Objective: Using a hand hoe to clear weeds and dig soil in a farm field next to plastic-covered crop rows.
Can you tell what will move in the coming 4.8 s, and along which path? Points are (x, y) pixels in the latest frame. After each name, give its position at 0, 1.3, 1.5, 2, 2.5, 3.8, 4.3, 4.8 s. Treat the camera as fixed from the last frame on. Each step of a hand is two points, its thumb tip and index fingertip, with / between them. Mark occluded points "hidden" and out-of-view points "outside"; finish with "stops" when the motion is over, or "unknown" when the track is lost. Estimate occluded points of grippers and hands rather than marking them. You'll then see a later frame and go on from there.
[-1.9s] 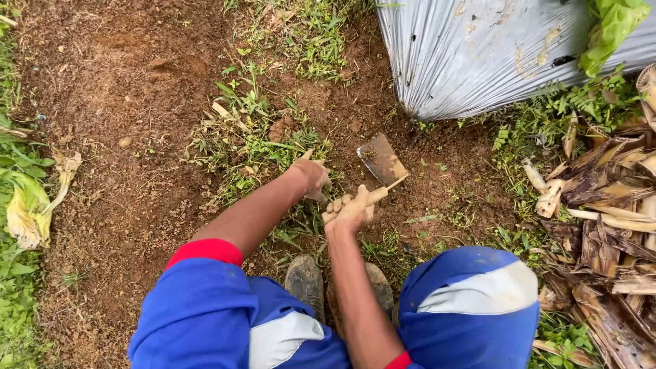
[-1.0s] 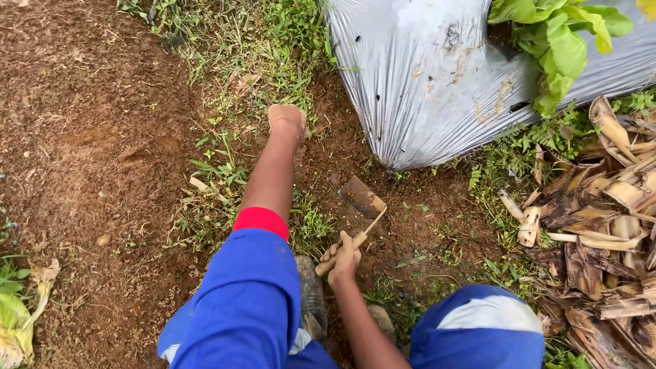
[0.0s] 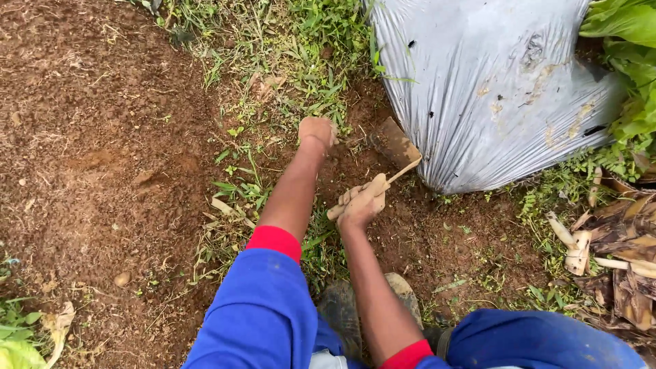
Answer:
hand hoe with wooden handle: (400, 167) (366, 106) (357, 100) (352, 143) (343, 96) (347, 99) (349, 131) (344, 97)
left hand: (331, 136)/(322, 137) (304, 156)/(301, 162) (318, 163)/(308, 153) (336, 172)/(334, 140) (334, 170)/(332, 140) (336, 172)/(336, 141) stops
right hand: (385, 178)/(364, 189) (363, 114)/(350, 134) (356, 106)/(347, 129) (360, 150)/(347, 170) (340, 107)/(344, 118) (348, 103)/(345, 122) (353, 135)/(346, 156) (339, 116)/(345, 128)

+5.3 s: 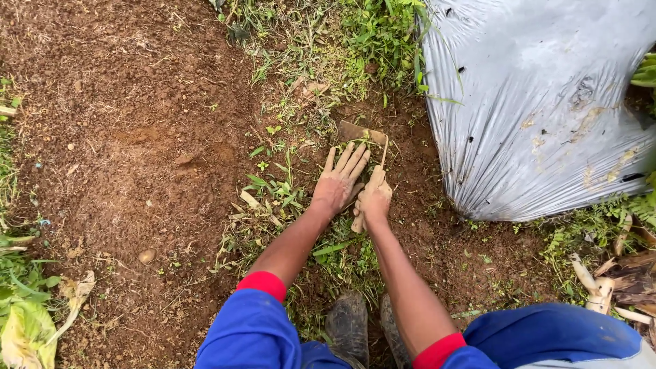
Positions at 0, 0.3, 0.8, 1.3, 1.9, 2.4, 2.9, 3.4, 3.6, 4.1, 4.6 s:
hand hoe with wooden handle: (378, 159) (382, 163) (393, 126) (374, 113) (376, 115) (377, 132) (387, 116) (390, 149) (385, 135) (389, 115) (375, 134)
right hand: (366, 187)/(358, 200) (384, 170)/(373, 189) (390, 130)/(390, 149) (377, 113)/(372, 135) (375, 119)/(374, 141) (374, 141)/(368, 166) (391, 121)/(382, 141) (388, 157)/(385, 173) (385, 140)/(372, 161) (393, 120)/(376, 139) (372, 140)/(365, 162)

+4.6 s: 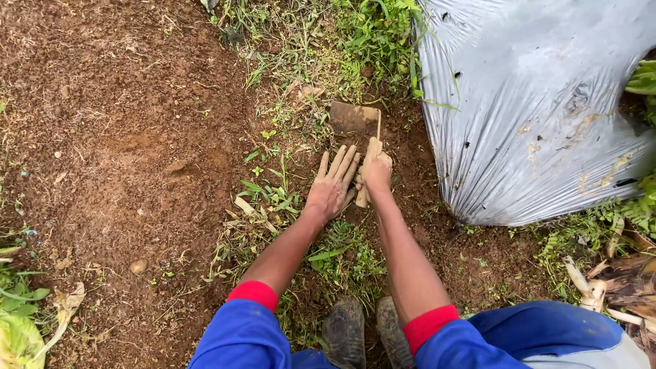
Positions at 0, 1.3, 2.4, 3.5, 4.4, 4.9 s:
hand hoe with wooden handle: (372, 136) (364, 195) (392, 157) (388, 104) (383, 113) (389, 112)
left hand: (353, 190)/(359, 156) (336, 217)/(342, 198) (344, 192)/(336, 181) (348, 179)/(354, 146) (366, 196)/(353, 188) (365, 195)/(352, 185)
right hand: (369, 143)/(362, 164) (360, 204)/(350, 219) (391, 165)/(375, 178) (387, 109)/(391, 125) (384, 121)/(388, 134) (386, 121)/(390, 135)

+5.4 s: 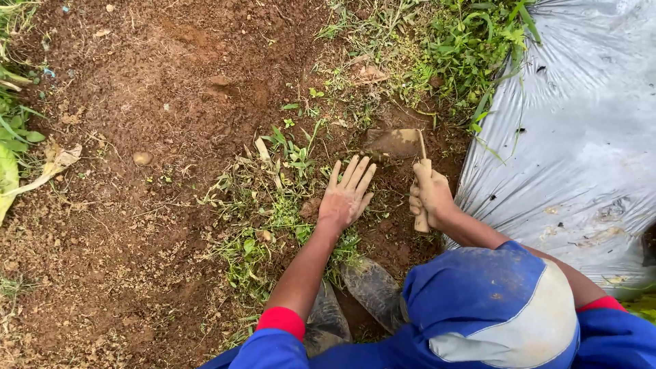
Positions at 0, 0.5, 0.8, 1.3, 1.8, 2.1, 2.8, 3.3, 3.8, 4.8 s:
hand hoe with wooden handle: (417, 159) (414, 155) (405, 162) (404, 156) (430, 146) (404, 184) (381, 180) (451, 99) (461, 79) (440, 71)
left hand: (372, 193)/(374, 166) (373, 195)/(374, 166) (373, 193)/(374, 165) (374, 194)/(376, 166) (373, 196)/(377, 169) (372, 199)/(377, 172) (369, 201)/(372, 177) (374, 204)/(371, 184) (384, 227)/(379, 172) (379, 226)/(379, 170)
right hand: (414, 165)/(415, 176) (408, 162)/(411, 172) (399, 170)/(401, 183) (397, 166)/(399, 177) (421, 154)/(421, 166) (402, 191)/(405, 205) (375, 186)/(381, 201) (445, 104)/(443, 115) (456, 87)/(449, 100) (435, 78)/(428, 89)

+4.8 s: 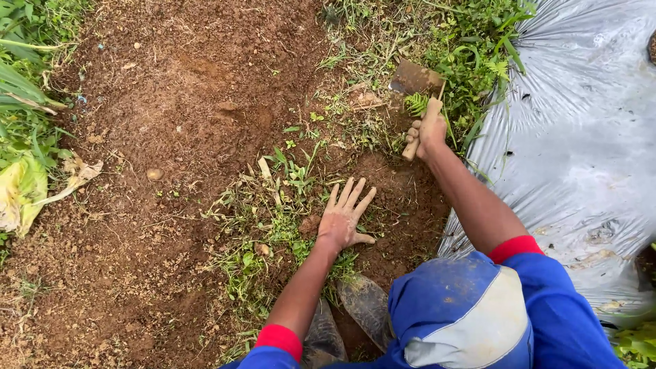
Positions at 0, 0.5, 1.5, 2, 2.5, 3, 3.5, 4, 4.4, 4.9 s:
hand hoe with wooden handle: (433, 97) (399, 169) (437, 123) (442, 126) (422, 125) (422, 129) (439, 97) (407, 80) (390, 135) (393, 147)
dry brown husk piece: (365, 99) (365, 99) (365, 99) (365, 99) (365, 99) (365, 99) (365, 99) (365, 99) (351, 107) (318, 110)
left hand: (375, 244)/(375, 189) (372, 241)/(374, 188) (371, 241)/(374, 192) (373, 240)/(376, 190) (374, 240)/(377, 190) (373, 239)/(377, 189) (371, 239)/(377, 189) (371, 239)/(377, 188) (374, 236)/(371, 197) (358, 195)/(343, 167)
right hand: (428, 104)/(421, 114) (392, 179)/(383, 197) (440, 129)/(427, 141) (442, 133)/(431, 145) (426, 129)/(416, 145) (422, 130)/(419, 146) (438, 102)/(426, 113) (406, 84)/(403, 96) (389, 143)/(384, 159) (395, 156)/(390, 173)

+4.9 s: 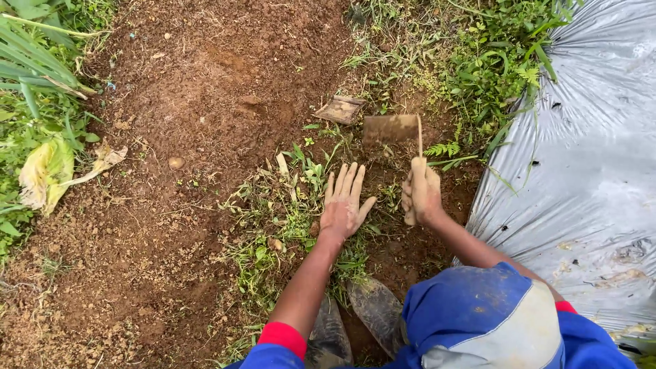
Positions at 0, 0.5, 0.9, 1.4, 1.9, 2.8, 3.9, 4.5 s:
hand hoe with wooden handle: (414, 151) (378, 125) (376, 169) (404, 167) (394, 159) (428, 183) (391, 186) (409, 132)
dry brown husk piece: (340, 110) (344, 116) (337, 164) (337, 165) (337, 163) (337, 170) (332, 170) (332, 167)
left hand: (375, 197)/(362, 168) (370, 196)/(362, 169) (382, 214)/(363, 172) (382, 213)/(370, 172) (383, 212)/(368, 169) (386, 214)/(370, 176) (378, 211)/(369, 171) (380, 209)/(367, 174)
right hand: (416, 159)/(409, 177) (381, 135)/(371, 152) (384, 170)/(379, 190) (403, 173)/(393, 190) (395, 167)/(388, 182) (429, 193)/(413, 205) (392, 195)/(386, 212) (410, 131)/(407, 147)

